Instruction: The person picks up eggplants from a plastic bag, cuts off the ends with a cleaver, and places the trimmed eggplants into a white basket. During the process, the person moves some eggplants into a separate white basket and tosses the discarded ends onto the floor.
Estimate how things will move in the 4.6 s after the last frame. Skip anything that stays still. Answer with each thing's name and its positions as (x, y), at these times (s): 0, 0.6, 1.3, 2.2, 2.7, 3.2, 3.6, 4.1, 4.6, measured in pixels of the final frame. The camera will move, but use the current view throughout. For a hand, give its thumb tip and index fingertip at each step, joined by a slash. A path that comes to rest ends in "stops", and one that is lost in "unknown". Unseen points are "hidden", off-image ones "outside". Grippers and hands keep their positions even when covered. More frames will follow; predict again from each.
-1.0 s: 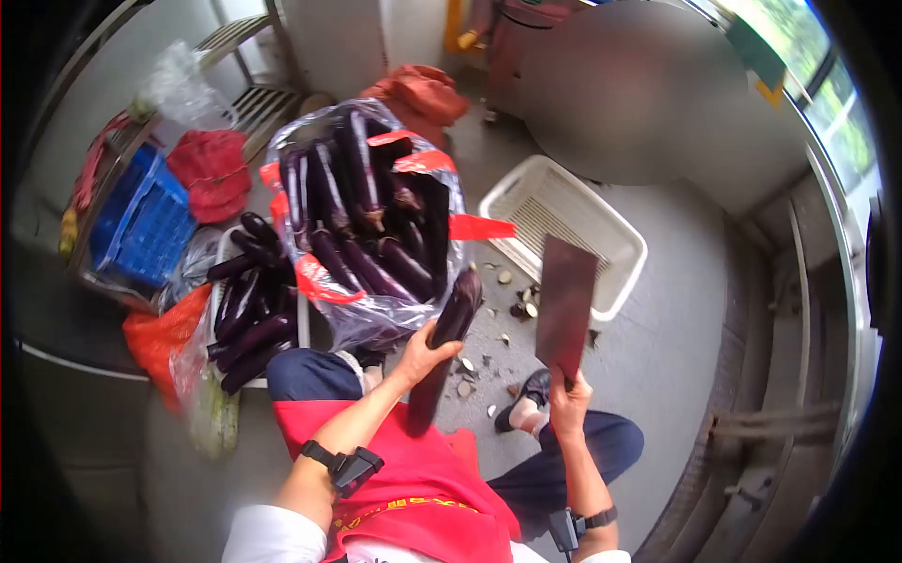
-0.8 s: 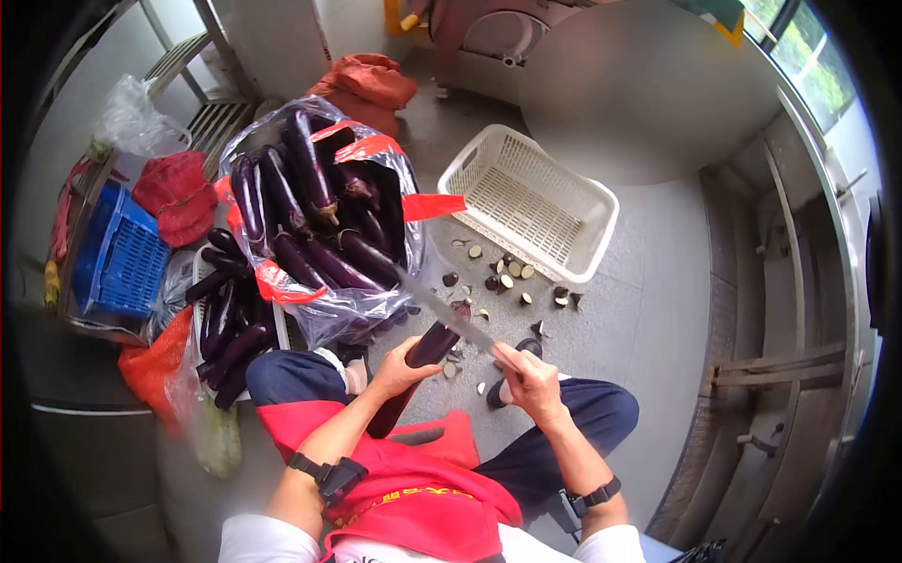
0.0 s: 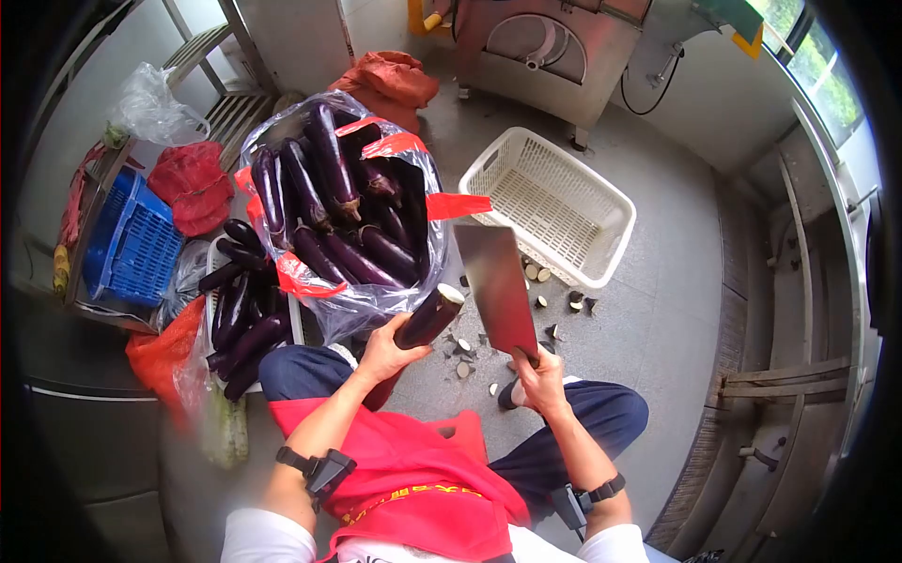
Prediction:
steel cleaver: (496, 289) (529, 286) (494, 284) (518, 285) (546, 274) (446, 346) (491, 332) (460, 299) (514, 287)
long purple eggplant: (410, 341) (255, 304) (233, 286) stops
long purple eggplant: (333, 159) (333, 159) (333, 159) (364, 202) (336, 205) (431, 371) (432, 368) (424, 352) (262, 293)
left hand: (429, 350)/(420, 319) (179, 304)/(198, 277) (259, 214)/(261, 208) (376, 226)/(389, 216) (292, 190)/(321, 151) (459, 366)/(456, 349) (461, 374)/(454, 343) (452, 350)/(431, 329) (190, 303)/(208, 280)
right hand: (515, 349)/(513, 349) (531, 340)/(530, 348) (498, 335)/(498, 344) (518, 337)/(519, 343) (539, 340)/(534, 341) (510, 392)/(500, 368) (516, 368)/(513, 353) (488, 364)/(485, 356) (521, 345)/(518, 351)

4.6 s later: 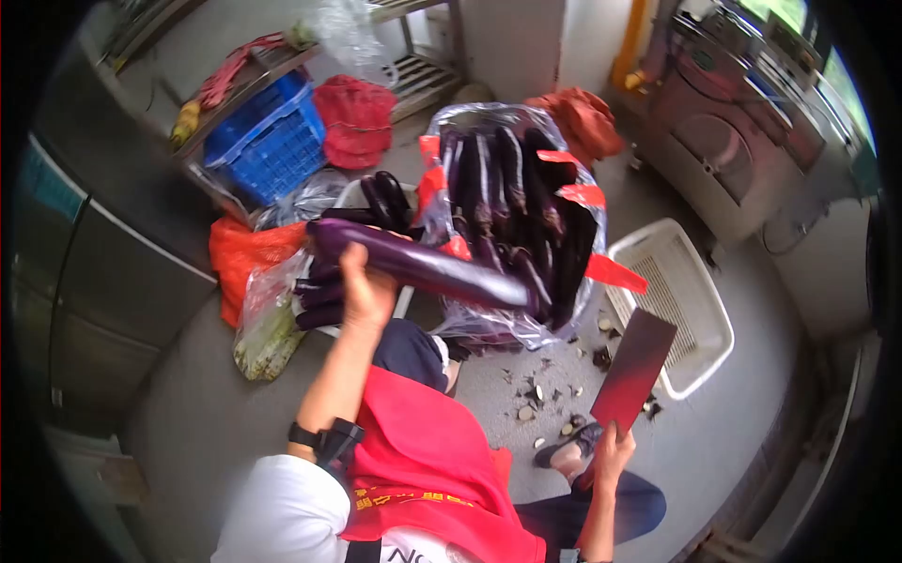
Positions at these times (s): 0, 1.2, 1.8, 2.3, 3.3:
steel cleaver: (633, 370) (633, 373) (659, 396) (659, 390) (553, 388)
long purple eggplant: (420, 265) (360, 247) stops
curved purple eggplant: (531, 281) (532, 280) (551, 274) (554, 277) (512, 414)
left hand: (359, 241)/(383, 228) (547, 281)/(538, 257) (561, 296)/(548, 256) (560, 302)/(548, 265) (538, 389)/(547, 391)
right hand: (612, 421)/(607, 425) (610, 420)/(606, 422) (635, 444)/(630, 444) (630, 437)/(625, 440) (587, 447)/(596, 422)

